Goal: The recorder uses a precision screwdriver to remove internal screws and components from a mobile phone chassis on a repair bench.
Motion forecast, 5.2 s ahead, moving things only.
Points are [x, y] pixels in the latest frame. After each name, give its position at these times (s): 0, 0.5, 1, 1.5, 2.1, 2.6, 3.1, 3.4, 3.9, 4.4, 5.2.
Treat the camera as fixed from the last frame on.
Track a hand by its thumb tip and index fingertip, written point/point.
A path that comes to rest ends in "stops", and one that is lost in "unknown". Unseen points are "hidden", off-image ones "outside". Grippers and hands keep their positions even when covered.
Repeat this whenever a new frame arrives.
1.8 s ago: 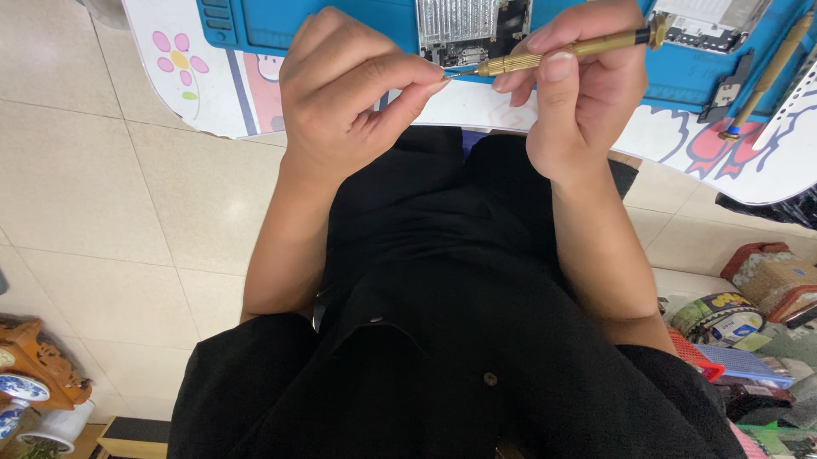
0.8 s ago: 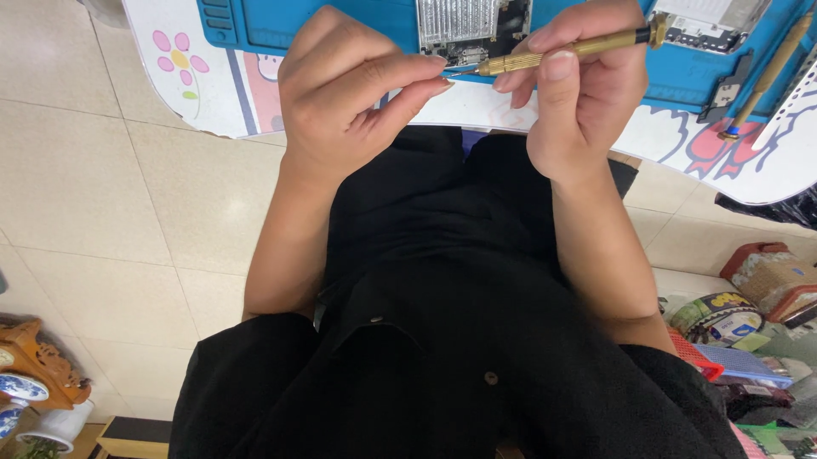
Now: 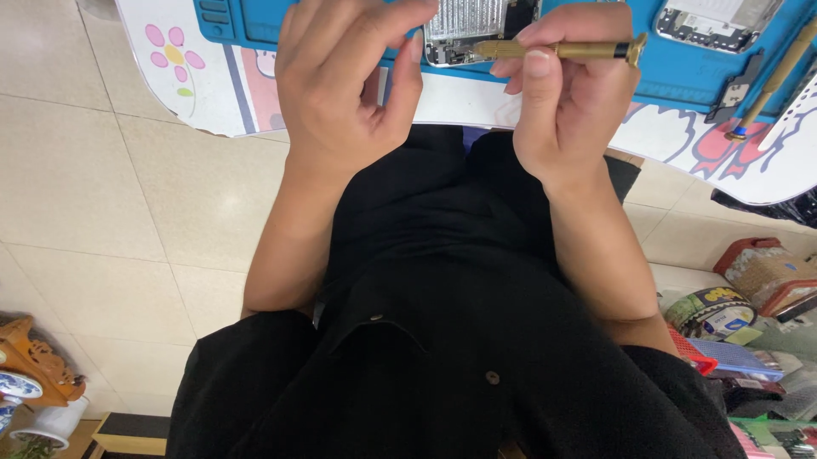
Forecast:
gold precision screwdriver with black band: [557, 50] [551, 51] [553, 49] [551, 48] [552, 46] [557, 49] [567, 35] [551, 56] [539, 63] [535, 68] [515, 47]
right hand: [538, 53]/[539, 33] [532, 50]/[533, 31] [539, 50]/[542, 25] [538, 49]/[535, 35] [536, 44]/[532, 35] [540, 51]/[543, 27] [550, 45]/[547, 18] [520, 69]/[536, 36] [508, 69]/[522, 40] [505, 66]/[518, 47] [500, 71]/[535, 12]

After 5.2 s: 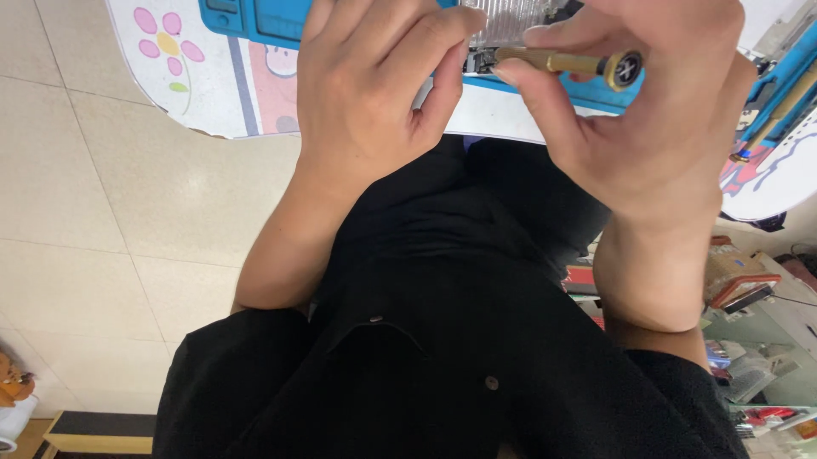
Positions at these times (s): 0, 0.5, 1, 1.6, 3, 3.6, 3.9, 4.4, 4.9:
gold precision screwdriver with black band: [562, 61] [509, 75] [498, 85] [513, 77] [638, 64] [659, 73] [771, 97] [741, 108] [749, 87]
left hand: [442, 49]/[470, 22] [443, 51]/[460, 31] [442, 58]/[455, 36] [442, 53]/[455, 37] [491, 100]/[483, 82] [480, 102]/[496, 73] [498, 102]/[497, 64] [496, 95]/[504, 71] [575, 125]/[636, 76]
right hand: [540, 85]/[590, 27] [547, 109]/[563, 76] [476, 96]/[536, 41] [492, 87]/[541, 88] [641, 61]/[657, 65] [665, 72]/[691, 78] outside/[789, 96] [779, 121]/[727, 96] [808, 95]/[740, 86]

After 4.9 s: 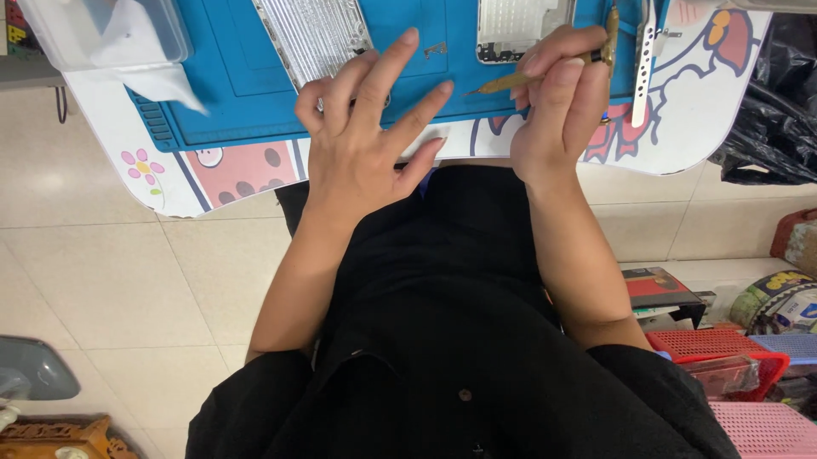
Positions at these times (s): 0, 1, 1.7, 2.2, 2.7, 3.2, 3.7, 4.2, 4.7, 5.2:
gold precision screwdriver with black band: [539, 73] [519, 72] [497, 84] [498, 94] [496, 96] [497, 87] [504, 82] [500, 103] [505, 102] [511, 100]
left hand: [430, 142]/[442, 94] [423, 135]/[425, 106] [437, 123]/[409, 109] [437, 120]/[400, 90] [433, 113]/[411, 93] [424, 102]/[409, 96] [416, 108]/[412, 89] [435, 121]/[422, 102] [426, 120]/[415, 109] [427, 114]/[410, 109]
right hand: [576, 65]/[541, 73] [536, 68]/[517, 65] [515, 75]/[500, 75] [512, 85]/[510, 78] [511, 90]/[509, 79] [510, 78]/[511, 72] [525, 73]/[519, 65] [529, 94]/[515, 86] [537, 92]/[522, 85] [542, 91]/[525, 82]

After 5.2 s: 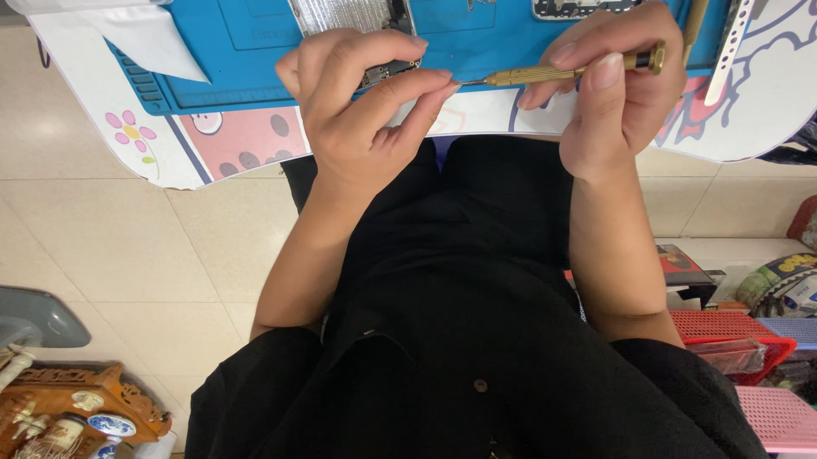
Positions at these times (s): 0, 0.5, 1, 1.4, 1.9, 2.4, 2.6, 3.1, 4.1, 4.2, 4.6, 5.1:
gold precision screwdriver with black band: [568, 70] [563, 72] [560, 71] [558, 71] [560, 71] [560, 72] [558, 71] [558, 71] [506, 84] [448, 84] [414, 96] [405, 99]
left hand: [462, 84]/[443, 78] [459, 83]/[446, 75] [461, 82]/[446, 73] [463, 87]/[447, 78] [461, 85]/[446, 76] [460, 86]/[445, 77] [460, 86]/[445, 77] [467, 92]/[435, 55] [316, 118]/[311, 93] [312, 120]/[310, 98] [316, 113]/[315, 97] [316, 108]/[316, 88]
right hand: [613, 61]/[587, 47] [606, 65]/[577, 53] [602, 65]/[572, 53] [600, 66]/[574, 52] [600, 64]/[576, 51] [600, 67]/[576, 53] [598, 66]/[574, 52] [597, 65]/[575, 52] [472, 89]/[514, 52] [423, 95]/[451, 63] [384, 120]/[417, 78] [373, 120]/[400, 86]

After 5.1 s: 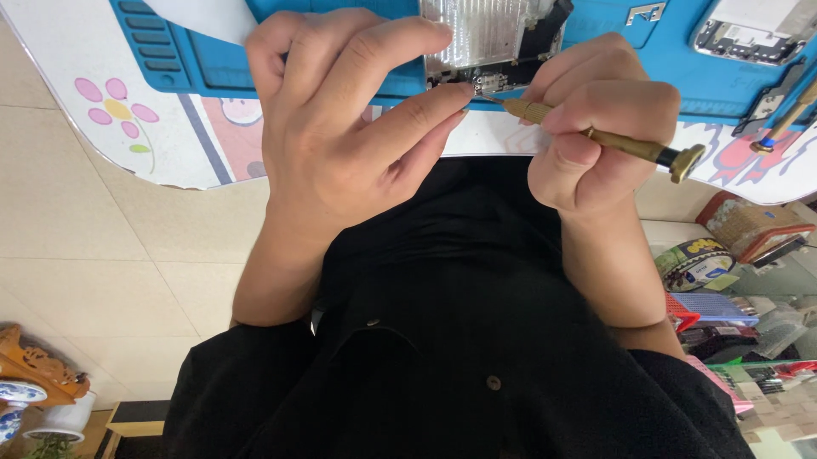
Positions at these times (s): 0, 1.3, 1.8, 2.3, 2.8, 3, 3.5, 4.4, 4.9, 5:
gold precision screwdriver with black band: [592, 133] [563, 154] [532, 149] [552, 163] [537, 181] [533, 173] [502, 177] [670, 153] [757, 86] [742, 77]
left hand: [449, 113]/[467, 92] [451, 120]/[464, 103] [443, 128]/[462, 112] [452, 127]/[456, 118] [451, 130]/[454, 119] [449, 130]/[453, 120] [449, 133]/[455, 119] [454, 127]/[458, 116] [473, 132]/[470, 115] [478, 127]/[480, 112]
right hand: [558, 155]/[567, 105] [475, 152]/[524, 120] [512, 164]/[548, 140] [499, 167]/[563, 165] [493, 197]/[561, 170] [498, 186]/[574, 192] [490, 202]/[521, 174] [639, 157]/[664, 139] [789, 83]/[724, 70] [766, 78]/[706, 64]

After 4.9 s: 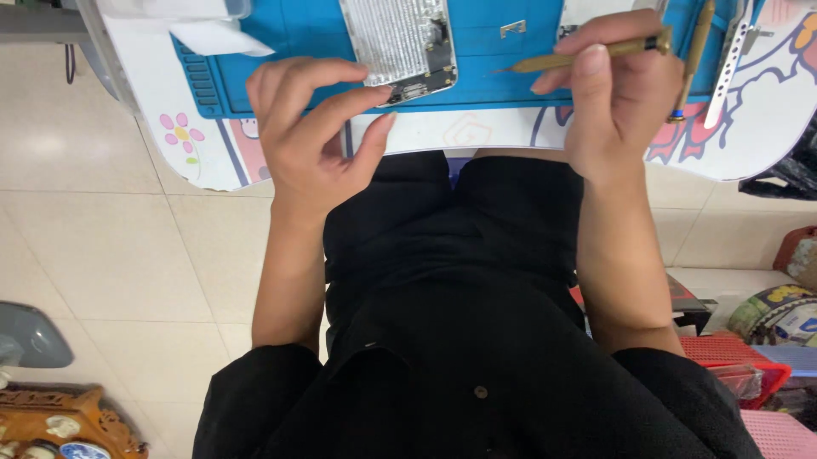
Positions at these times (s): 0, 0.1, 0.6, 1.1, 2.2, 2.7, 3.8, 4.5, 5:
gold precision screwdriver with black band: [585, 55] [572, 51] [568, 52] [585, 57] [586, 58] [584, 58] [584, 60] [595, 61] [563, 59]
left hand: [395, 116]/[380, 96] [398, 111]/[386, 93] [491, 96]/[495, 66] [485, 91]/[488, 64] [487, 95]/[479, 91] [485, 91]/[481, 85] [489, 92]/[485, 82] [460, 109]/[464, 75] [400, 94]/[389, 81]
right hand: [595, 46]/[566, 51] [576, 45]/[553, 50] [566, 45]/[551, 48] [590, 55]/[566, 51] [597, 55]/[577, 50] [595, 53]/[569, 54] [591, 56]/[571, 55] [602, 63]/[589, 52] [546, 59]/[558, 44]

